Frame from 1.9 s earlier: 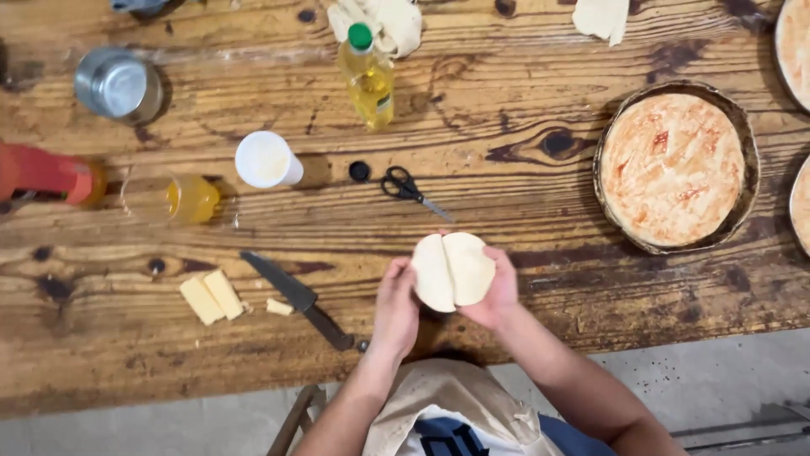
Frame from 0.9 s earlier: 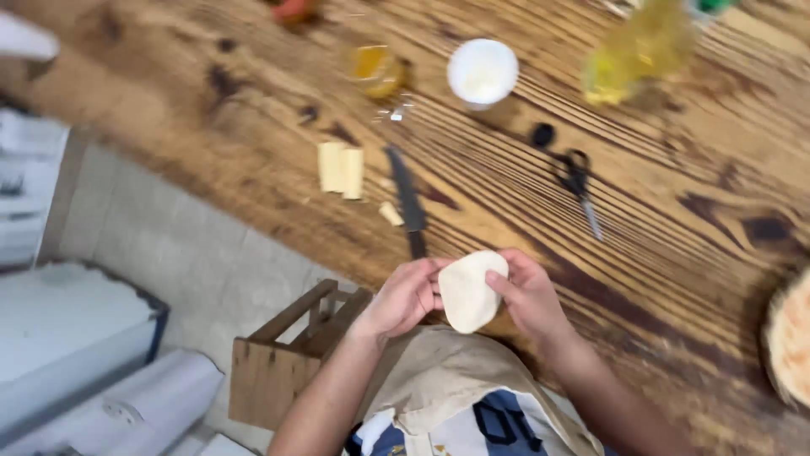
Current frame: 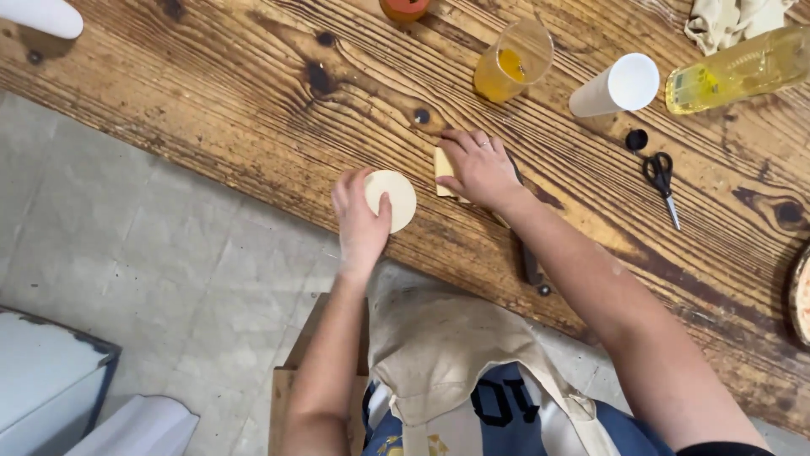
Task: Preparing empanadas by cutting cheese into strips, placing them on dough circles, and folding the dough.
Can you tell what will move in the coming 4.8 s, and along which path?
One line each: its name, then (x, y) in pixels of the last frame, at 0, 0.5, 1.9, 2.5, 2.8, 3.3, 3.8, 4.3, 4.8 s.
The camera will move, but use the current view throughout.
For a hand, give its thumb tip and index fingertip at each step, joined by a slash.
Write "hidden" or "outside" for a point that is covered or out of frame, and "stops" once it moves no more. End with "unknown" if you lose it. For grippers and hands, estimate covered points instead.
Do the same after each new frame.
small cheese piece: (497, 207) (476, 193) stops
flat cheese strip: (463, 178) (456, 177) (456, 193) (426, 204) (403, 247) (390, 278) (398, 205) (384, 194) (386, 189)
thin cheese strip: hidden hidden (464, 203) (481, 175) stops
left hand: (387, 198)/(371, 170) (452, 192)/(448, 169) (451, 198)/(453, 175) (416, 204)/(407, 193) (406, 249)/(402, 236) (394, 280)/(390, 274) (395, 206)/(387, 199) (388, 206)/(379, 200) (383, 196)/(372, 197)
right hand: (438, 180)/(440, 145) (458, 184)/(469, 148) (453, 216)/(467, 181) (445, 207)/(450, 177) (410, 250)/(409, 236) (429, 258)/(416, 247) (406, 210)/(408, 197) (389, 190)/(389, 183) (394, 179)/(396, 175)

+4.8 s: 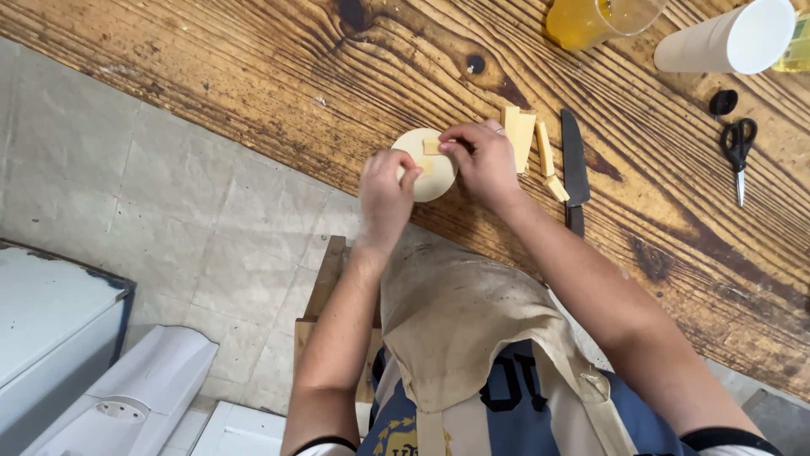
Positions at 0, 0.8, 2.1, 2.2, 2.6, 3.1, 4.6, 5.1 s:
round dough disc: (425, 165) (423, 166) (427, 142) (428, 146) (426, 154) (431, 167) (488, 247) (487, 247)
left hand: (426, 168)/(414, 169) (420, 185)/(409, 179) (418, 130)/(409, 129) (421, 136)/(413, 134) (422, 145)/(414, 143) (432, 162)/(425, 158) (502, 257)/(503, 237) (503, 260)/(501, 239)
right hand: (439, 147)/(441, 142) (436, 148)/(437, 140) (432, 130)/(432, 117) (424, 138)/(429, 124) (425, 146)/(434, 140) (433, 163)/(438, 163) (516, 236)/(521, 239) (502, 245)/(507, 236)

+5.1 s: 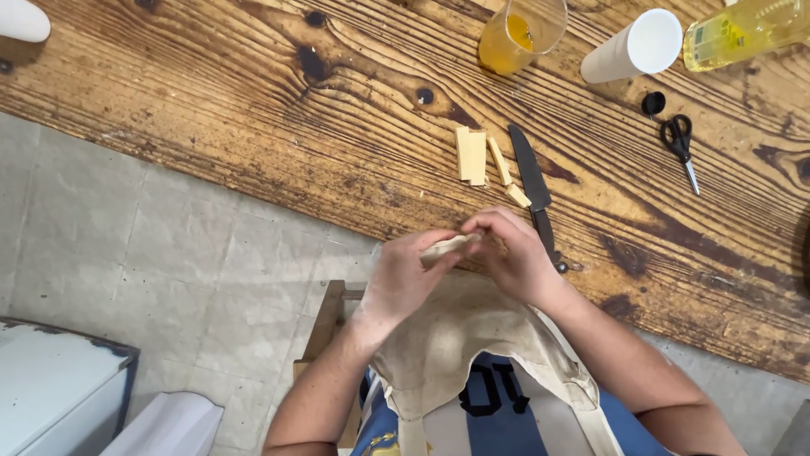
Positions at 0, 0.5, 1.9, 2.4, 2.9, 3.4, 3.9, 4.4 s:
round dough disc: (448, 246) (443, 254) (450, 259) (455, 266) (453, 263) (452, 257) (455, 256) (448, 258)
left hand: (463, 255)/(460, 237) (464, 266)/(458, 219) (463, 261)/(444, 227) (457, 270)/(449, 230) (456, 268)/(447, 229) (455, 265)/(449, 226) (465, 257)/(451, 221) (457, 256)/(456, 212)
right hand: (464, 243)/(465, 234) (463, 242)/(465, 244) (462, 270)/(471, 256) (456, 274)/(468, 260) (452, 278)/(459, 253) (449, 272)/(461, 255) (458, 254)/(466, 260) (442, 257)/(445, 257)

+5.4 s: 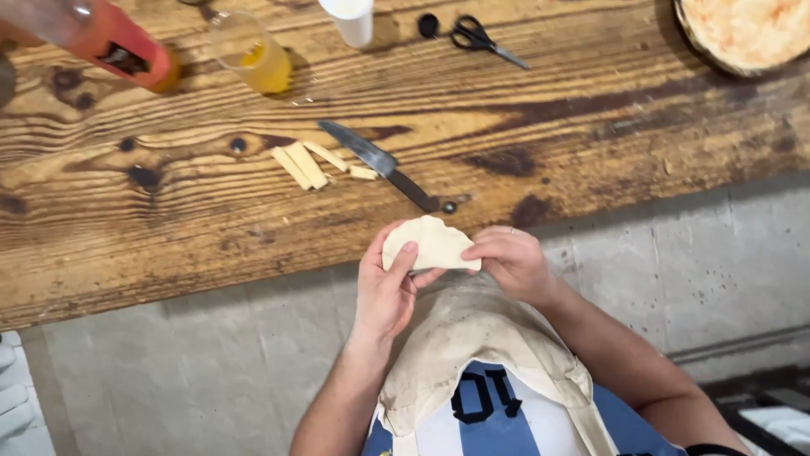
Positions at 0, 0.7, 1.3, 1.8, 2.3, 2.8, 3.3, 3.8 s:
round dough disc: (430, 244) (502, 266) (487, 264) (483, 268) stops
left hand: (412, 246)/(408, 226) (505, 270)/(498, 244) (483, 261)/(475, 234) (481, 269)/(472, 238) (475, 270)/(464, 240) (481, 275)/(472, 241) (480, 277)/(470, 239) (482, 270)/(443, 231)
right hand: (469, 262)/(464, 258) (532, 282)/(536, 276) (533, 272)/(526, 278) (514, 279)/(526, 279) (516, 280)/(513, 277) (512, 279)/(526, 279) (511, 282)/(519, 276) (516, 280)/(512, 276)

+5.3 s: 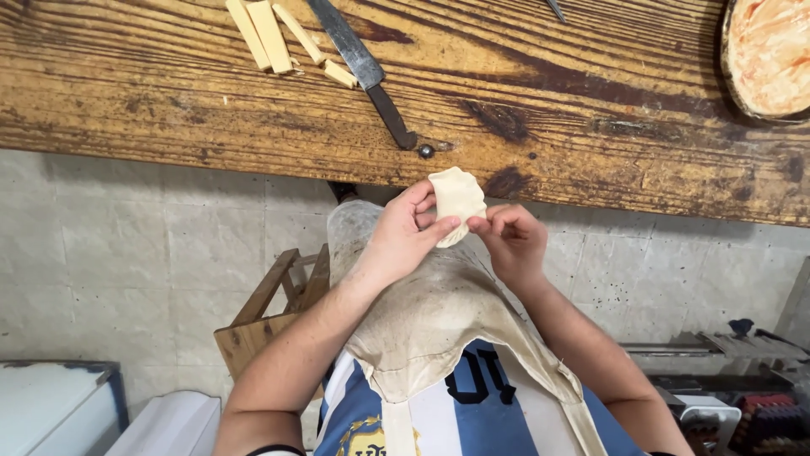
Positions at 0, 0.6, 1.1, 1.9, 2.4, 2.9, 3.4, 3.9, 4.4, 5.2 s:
round dough disc: (457, 204) (458, 209) (455, 211) (453, 222) (451, 227) (451, 233) (451, 237) (466, 251) (511, 279) (584, 255)
left hand: (462, 222)/(456, 181) (462, 226)/(457, 187) (459, 228)/(457, 188) (453, 237)/(454, 196) (449, 242)/(452, 201) (453, 248)/(456, 208) (450, 253)/(457, 216) (466, 270)/(475, 233) (511, 296)/(520, 260) (580, 263)/(591, 247)
right hand: (470, 220)/(491, 234) (469, 232)/(480, 224) (484, 226)/(474, 223) (481, 229)/(473, 225) (472, 233)/(485, 232) (471, 231)/(471, 226) (465, 241)/(485, 240) (483, 256)/(483, 251) (519, 286)/(532, 287) (592, 272)/(602, 271)

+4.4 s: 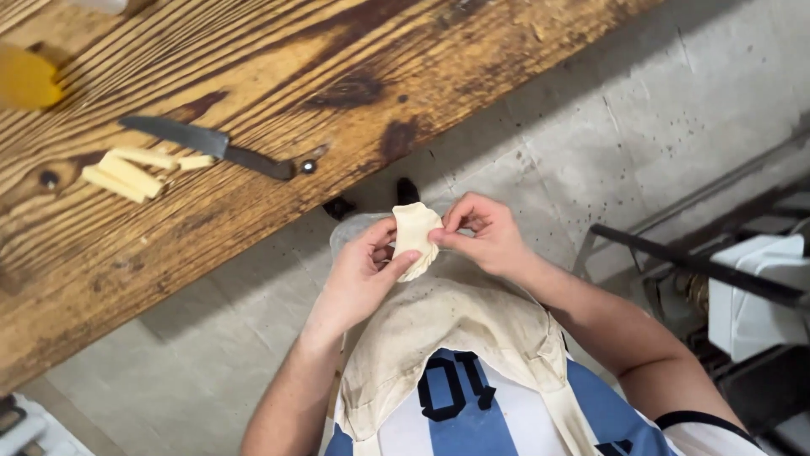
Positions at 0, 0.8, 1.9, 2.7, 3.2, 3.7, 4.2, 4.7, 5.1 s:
round dough disc: (416, 238) (468, 171) (472, 131) (454, 156) (451, 153) (449, 160) (442, 172) (437, 172) (434, 185)
left hand: (417, 255)/(414, 216) (464, 183)/(477, 157) (472, 136)/(487, 118) (448, 157)/(467, 134) (449, 160)/(470, 141) (447, 162)/(470, 143) (437, 171)/(457, 161) (429, 166)/(445, 167) (427, 181)/(442, 181)
right hand: (434, 237)/(446, 230) (489, 180)/(497, 173) (500, 142)/(499, 141) (473, 166)/(491, 166) (474, 159)/(475, 155) (479, 166)/(487, 162) (469, 179)/(478, 172) (470, 174)/(465, 168) (458, 184)/(477, 186)

